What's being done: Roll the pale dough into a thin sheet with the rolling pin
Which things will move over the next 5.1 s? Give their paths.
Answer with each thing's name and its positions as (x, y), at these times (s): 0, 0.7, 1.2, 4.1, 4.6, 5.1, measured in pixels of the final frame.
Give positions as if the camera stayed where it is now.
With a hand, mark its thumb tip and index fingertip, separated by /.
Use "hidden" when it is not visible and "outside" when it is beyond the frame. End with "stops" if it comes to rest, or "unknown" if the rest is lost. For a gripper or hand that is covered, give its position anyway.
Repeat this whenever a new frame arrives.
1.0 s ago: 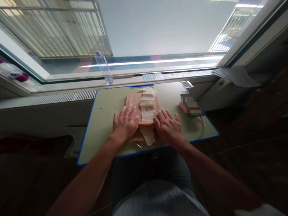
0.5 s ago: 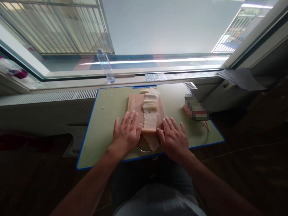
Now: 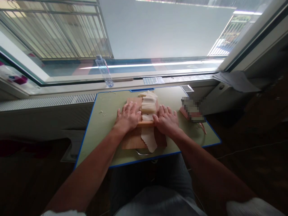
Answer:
wooden rolling pin: (146, 124) (145, 120) (157, 116) (182, 130) stops
long pale dough sheet: (148, 119) (148, 118) (150, 121) (110, 110) (113, 123) (129, 111)
left hand: (140, 113)/(136, 104) (141, 104)/(138, 98) (144, 139)/(144, 124) unknown
right hand: (154, 115)/(160, 106) (152, 116)/(158, 107) (166, 125)/(167, 124) (158, 117)/(168, 121) (150, 111)/(160, 115) (154, 95)/(157, 104)

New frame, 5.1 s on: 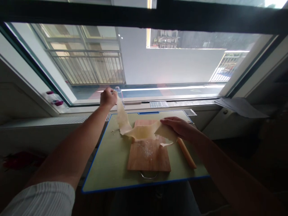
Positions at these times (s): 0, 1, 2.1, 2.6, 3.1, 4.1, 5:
wooden rolling pin: (186, 152) (186, 152) (186, 152) (186, 152) (186, 152) (180, 139) (178, 136)
long pale dough sheet: (137, 132) (154, 132) (154, 137) (151, 133) (151, 133) (154, 134) (153, 140)
left hand: (116, 93)/(115, 93) (147, 121)/(148, 121) (140, 121)/(143, 118) (139, 111)/(142, 108) (145, 133)/(148, 124) (156, 155)/(156, 144) (151, 158)/(153, 155)
right hand: (158, 122)/(161, 128) (153, 120)/(151, 115) (153, 133)/(153, 128) (157, 138)/(156, 130) (156, 138)/(157, 129) (178, 150)/(177, 142) (157, 134)/(160, 130)

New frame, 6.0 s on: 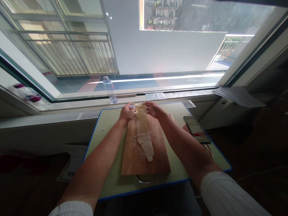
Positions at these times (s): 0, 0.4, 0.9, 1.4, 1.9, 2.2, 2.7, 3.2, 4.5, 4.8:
wooden rolling pin: (178, 131) (178, 134) (177, 136) (148, 139) (143, 141) (141, 137) (147, 150) (143, 136) (145, 150) (145, 156)
long pale dough sheet: (143, 126) (143, 128) (145, 132) (145, 132) (144, 131) (143, 130) (144, 132) (144, 131) (144, 133) (144, 136)
left hand: (135, 110)/(134, 104) (148, 144)/(146, 133) (151, 162)/(151, 148) (140, 138)/(138, 129) (134, 134)/(132, 127) (133, 128)/(129, 120) (138, 147)/(136, 134) (137, 124)/(131, 116) (139, 138)/(137, 127) (139, 148)/(137, 135)
right hand: (143, 104)/(143, 104) (164, 127)/(165, 120) (183, 151)/(186, 149) (167, 150)/(165, 146) (153, 132)/(155, 126) (148, 121)/(153, 114) (158, 140)/(159, 131) (152, 125)/(156, 116) (154, 140)/(157, 127) (155, 149)/(157, 137)

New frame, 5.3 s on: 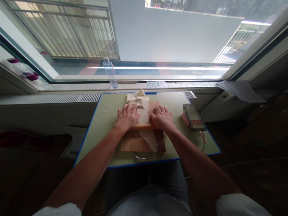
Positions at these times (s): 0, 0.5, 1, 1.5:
wooden rolling pin: (143, 127) (144, 146) (143, 125) (143, 133)
left hand: (138, 114)/(136, 105) (139, 142)/(138, 129) (139, 108)/(136, 101) (138, 121)/(135, 114)
right hand: (153, 114)/(157, 106) (155, 146)/(157, 132) (150, 109)/(157, 103) (151, 131)/(155, 119)

